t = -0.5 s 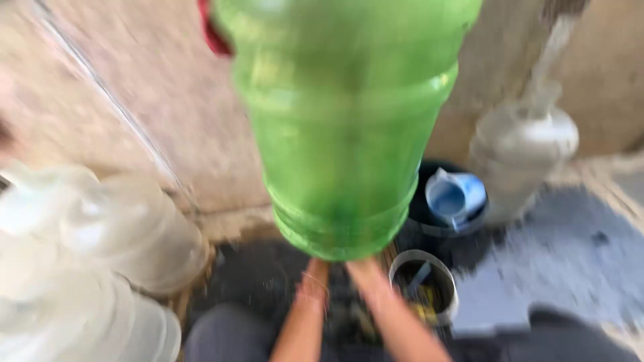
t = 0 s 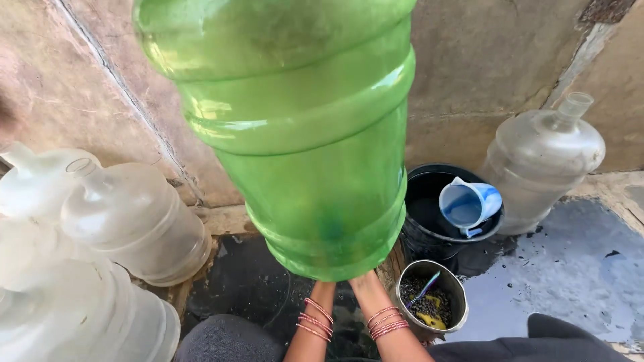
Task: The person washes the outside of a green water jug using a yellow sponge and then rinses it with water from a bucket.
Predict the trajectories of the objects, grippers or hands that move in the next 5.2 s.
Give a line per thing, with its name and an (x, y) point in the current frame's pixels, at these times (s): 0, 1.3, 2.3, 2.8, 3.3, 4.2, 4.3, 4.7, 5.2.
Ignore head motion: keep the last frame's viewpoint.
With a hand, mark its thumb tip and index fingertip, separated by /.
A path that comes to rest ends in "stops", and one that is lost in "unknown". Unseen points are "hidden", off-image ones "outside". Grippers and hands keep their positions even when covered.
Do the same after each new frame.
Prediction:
green water jug: (297, 131) (323, 153) (354, 136) (332, 148) (315, 155) (293, 208) (310, 225) (334, 227) (342, 231)
blue and white plastic mug: (470, 205) (470, 205) (470, 205) (470, 205) (470, 205) (470, 205) (470, 205) (470, 205) (448, 194)
left hand: (351, 233)/(331, 223) (373, 242)/(357, 235) (371, 238)/(355, 227) (365, 238)/(351, 228) (358, 255)/(347, 247) (319, 216)/(329, 216) (315, 219)/(333, 218) (318, 223)/(347, 215) (318, 212)/(365, 210)
right hand: (351, 226)/(343, 222) (418, 262)/(410, 265) (368, 224)/(357, 222) (361, 234)/(351, 229) (361, 245)/(353, 241) (427, 268)/(423, 268) (425, 271)/(425, 268) (452, 220)/(478, 216) (456, 214)/(465, 192)

